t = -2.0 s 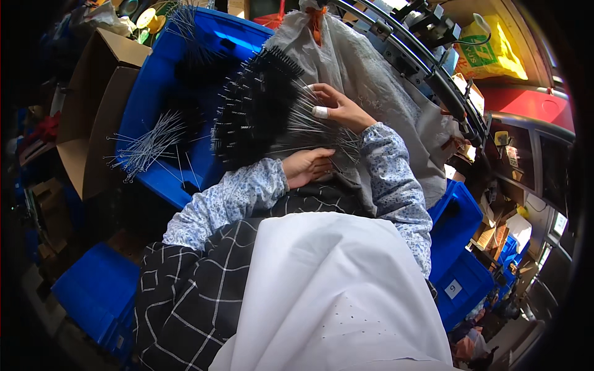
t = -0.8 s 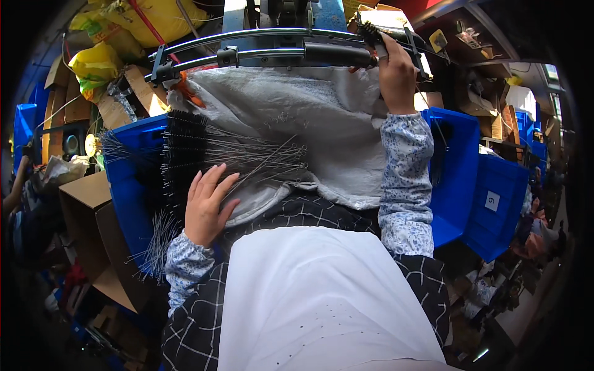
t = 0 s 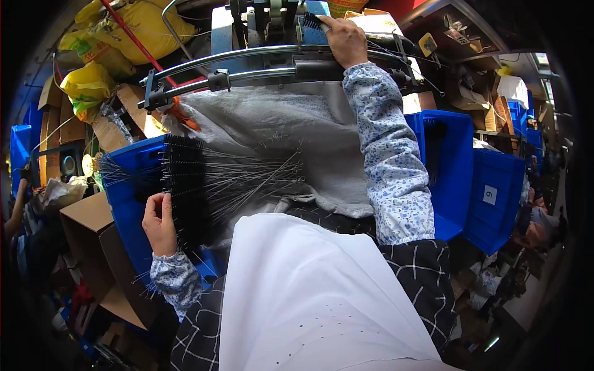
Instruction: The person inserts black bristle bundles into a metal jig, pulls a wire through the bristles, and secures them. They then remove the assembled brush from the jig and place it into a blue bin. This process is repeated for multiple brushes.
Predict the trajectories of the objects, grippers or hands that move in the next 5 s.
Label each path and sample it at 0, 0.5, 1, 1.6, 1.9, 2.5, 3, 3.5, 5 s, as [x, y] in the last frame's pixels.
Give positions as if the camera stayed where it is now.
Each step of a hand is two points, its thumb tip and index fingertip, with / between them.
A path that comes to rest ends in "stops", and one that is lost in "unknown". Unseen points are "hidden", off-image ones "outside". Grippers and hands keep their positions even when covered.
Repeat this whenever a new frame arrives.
black bristle brush with wire handle: [316, 23] [354, 79] [289, 191] [256, 182] [253, 181] [304, 73] [313, 21] [308, 13] [294, 13]
black bristle brush with wire handle: hidden hidden hidden hidden hidden hidden hidden [152, 192] [122, 235]
sliding metal jig carriage with dark sleeve: [327, 70] [327, 70] [327, 70] [327, 70] [327, 70] [327, 70] [327, 70] [327, 70] [295, 70]
left hand: [166, 195]/[168, 198] [165, 191]/[163, 193] [260, 189]/[255, 180] [214, 179]/[221, 178] [211, 179]/[217, 178] [189, 181]/[184, 172] [167, 194]/[164, 197] [117, 199]/[122, 194] [84, 260]/[89, 241]
right hand: [325, 26]/[322, 16] [365, 96]/[345, 75] [310, 197]/[284, 184] [312, 173]/[290, 176] [307, 173]/[286, 178] [319, 88]/[313, 72] [324, 26]/[320, 19] [328, 22]/[312, 13] [314, 34]/[321, 19]

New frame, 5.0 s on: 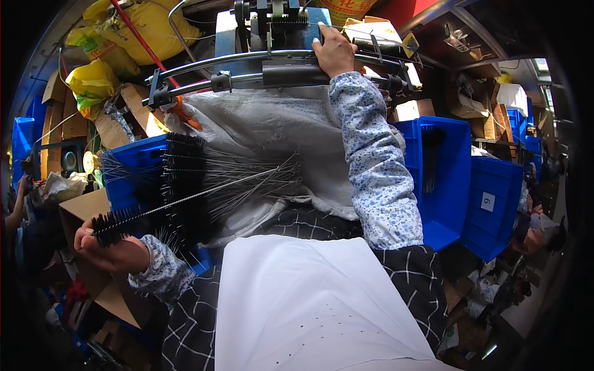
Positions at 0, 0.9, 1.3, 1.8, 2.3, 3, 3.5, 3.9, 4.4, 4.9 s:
black bristle brush with wire handle: [296, 19] [281, 21] [272, 20] [274, 21] [276, 20] [297, 21] [275, 20] [319, 38] [346, 63] [313, 173]
black bristle brush with wire handle: [121, 224] [121, 226] [121, 228] [120, 229] [120, 229] [126, 221] [146, 212] [157, 189] [196, 170] [292, 58]
sliding metal jig carriage with dark sleeve: [295, 73] [281, 75] [269, 77] [271, 76] [271, 76] [297, 74] [270, 76] [326, 72] stops
left hand: [81, 244]/[88, 227] [83, 246]/[86, 229] [84, 248]/[88, 230] [83, 251]/[88, 230] [83, 248]/[89, 229] [88, 238]/[94, 223] [98, 224]/[107, 210] [114, 198]/[121, 190] [157, 162]/[165, 163] [170, 160]/[172, 156]
right hand: [315, 40]/[322, 25] [302, 40]/[308, 25] [290, 40]/[296, 25] [292, 41]/[299, 24] [293, 40]/[299, 24] [316, 40]/[322, 25] [294, 40]/[299, 24] [342, 35]/[342, 29] [385, 73]/[384, 66] [306, 74]/[304, 63]

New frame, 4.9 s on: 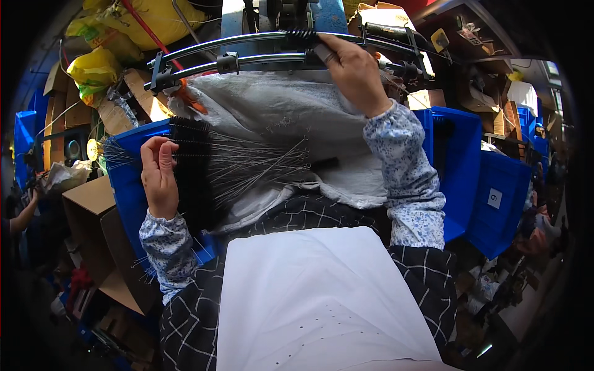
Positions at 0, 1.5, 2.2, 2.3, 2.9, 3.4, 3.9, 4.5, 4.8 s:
black bristle brush with wire handle: [302, 40] [309, 4] [275, 2] [278, 4] [336, 5] [330, 58] [318, 138] stops
black bristle brush with wire handle: hidden [116, 196] [118, 197] [117, 197] [155, 147] [267, 126] [330, 11] [322, 4] [326, 5]
black bristle brush with wire handle: hidden hidden hidden hidden hidden hidden hidden [101, 174] [108, 189]
sliding metal jig carriage with dark sleeve: [336, 60] [314, 56] [273, 59] [276, 59] [347, 54] [339, 56] stops
left hand: [172, 146]/[174, 141] [85, 213]/[90, 200] [92, 211]/[90, 203] [88, 213]/[90, 202] [109, 160]/[114, 151] [223, 126]/[227, 122] [174, 136]/[171, 138] [75, 194]/[75, 183] [80, 204]/[81, 190]
right hand: [317, 57]/[314, 45] [333, 22]/[340, 7] [299, 19]/[303, 8] [301, 20]/[306, 8] [372, 14]/[375, 8] [304, 135]/[293, 121] [341, 16]/[341, 8] [337, 11]/[329, 2] [352, 24]/[360, 8]

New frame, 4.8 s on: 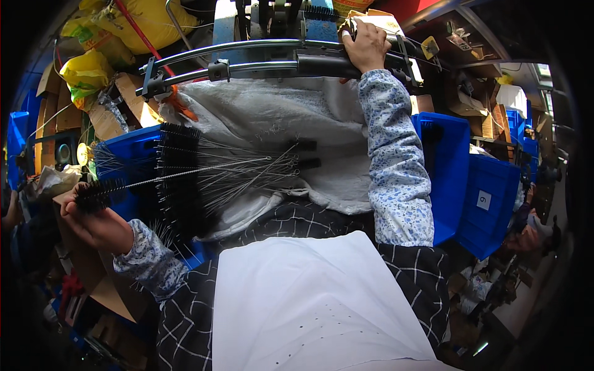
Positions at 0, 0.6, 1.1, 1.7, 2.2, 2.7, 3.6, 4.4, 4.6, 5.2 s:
black bristle brush with wire handle: [320, 13] [298, 10] [277, 8] [320, 9] [350, 59] [308, 142] stops
black bristle brush with wire handle: [100, 194] [98, 200] [101, 197] [111, 183] [177, 132] [322, 25] [318, 13] [302, 11] [295, 8] [283, 7]
black bristle brush with wire handle: hidden hidden hidden hidden hidden hidden [99, 197] [87, 221] [87, 220] [91, 212]
sliding metal jig carriage with dark sleeve: [329, 63] [302, 63] [272, 65] [327, 62] [332, 66] [332, 66] [332, 66] [304, 64] [299, 64] [281, 64]
left hand: [72, 208]/[72, 194] [72, 214]/[69, 206] [76, 211]/[69, 203] [78, 201]/[79, 189] [130, 141]/[136, 130] [152, 153]/[153, 148] [80, 203]/[73, 200] [73, 216]/[60, 228] [72, 214]/[59, 226] [75, 204]/[59, 217]
right hand: [346, 32]/[355, 17] [325, 29]/[330, 15] [296, 27]/[304, 12] [346, 27]/[352, 16] [382, 76]/[379, 63] [329, 37]/[329, 27] [336, 20]/[331, 11] [325, 30]/[332, 15] [321, 29]/[328, 14] [306, 28]/[313, 13]

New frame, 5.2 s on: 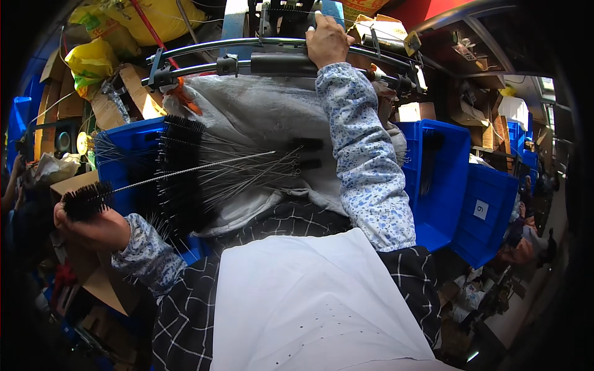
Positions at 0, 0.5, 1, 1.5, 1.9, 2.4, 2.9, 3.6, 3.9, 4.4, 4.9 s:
black bristle brush with wire handle: [290, 7] [334, 14] [324, 75] [308, 163] [308, 163] [308, 163] [308, 163] [308, 163] [308, 163] [308, 163] hidden
black bristle brush with wire handle: [90, 199] [145, 141] [253, 126] [331, 20] [329, 21] [328, 16] [326, 12] [300, 8] [279, 7] [327, 13] [341, 70]
black bristle brush with wire handle: hidden hidden hidden hidden hidden [74, 245] [99, 213] [92, 218] [95, 214] [102, 194] [168, 144]
sliding metal jig carriage with dark sleeve: [285, 64] [341, 65] [334, 67] [334, 67] [334, 67] [334, 67] [332, 66] [298, 64] [272, 64] [331, 66] [332, 67]
left hand: [75, 192]/[58, 203] [96, 155]/[100, 142] [206, 123]/[213, 118] [161, 192]/[160, 192] [147, 187]/[149, 190] [62, 242]/[56, 238] [80, 208]/[74, 211] [74, 213]/[69, 216] [75, 211]/[70, 210] [86, 197]/[74, 193] [128, 142]/[134, 130]
right hand: [311, 29]/[319, 15] [368, 23]/[372, 17] [289, 136]/[283, 129] [342, 27]/[343, 20] [339, 28]/[341, 20] [343, 26]/[338, 15] [350, 37]/[359, 23] [321, 30]/[329, 17] [299, 28]/[306, 13] [351, 31]/[356, 20] [383, 87]/[377, 78]

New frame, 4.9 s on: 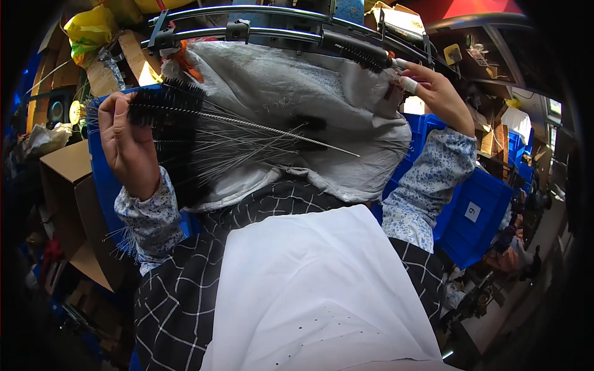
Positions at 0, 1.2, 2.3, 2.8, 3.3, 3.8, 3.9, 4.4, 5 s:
black bristle brush with wire handle: [362, 54] [315, 136] hidden hidden hidden hidden hidden hidden hidden
black bristle brush with wire handle: [167, 108] outside outside outside outside [330, 113] hidden hidden hidden
black bristle brush with wire handle: hidden [130, 164] [72, 199] [82, 185] [112, 146] [212, 101] [257, 101] [357, 3] outside
sliding metal jig carriage with dark sleeve: [355, 48] [355, 48] [325, 41] [288, 36] [360, 49] stops
left hand: [123, 100]/[131, 88] [99, 176]/[103, 168] [56, 193]/[50, 197] [63, 179]/[56, 181] [86, 156]/[78, 147] [162, 98]/[174, 89] [207, 99]/[216, 92] [154, 141]/[155, 142] [59, 180]/[51, 172]
right hand: [407, 78]/[401, 68] [367, 8]/outside [355, 11]/[365, 0] [323, 2]/outside [391, 13]/[396, 10] [386, 102]/[379, 85] [317, 117]/[307, 100] [369, 13]/[371, 5] [370, 6]/outside

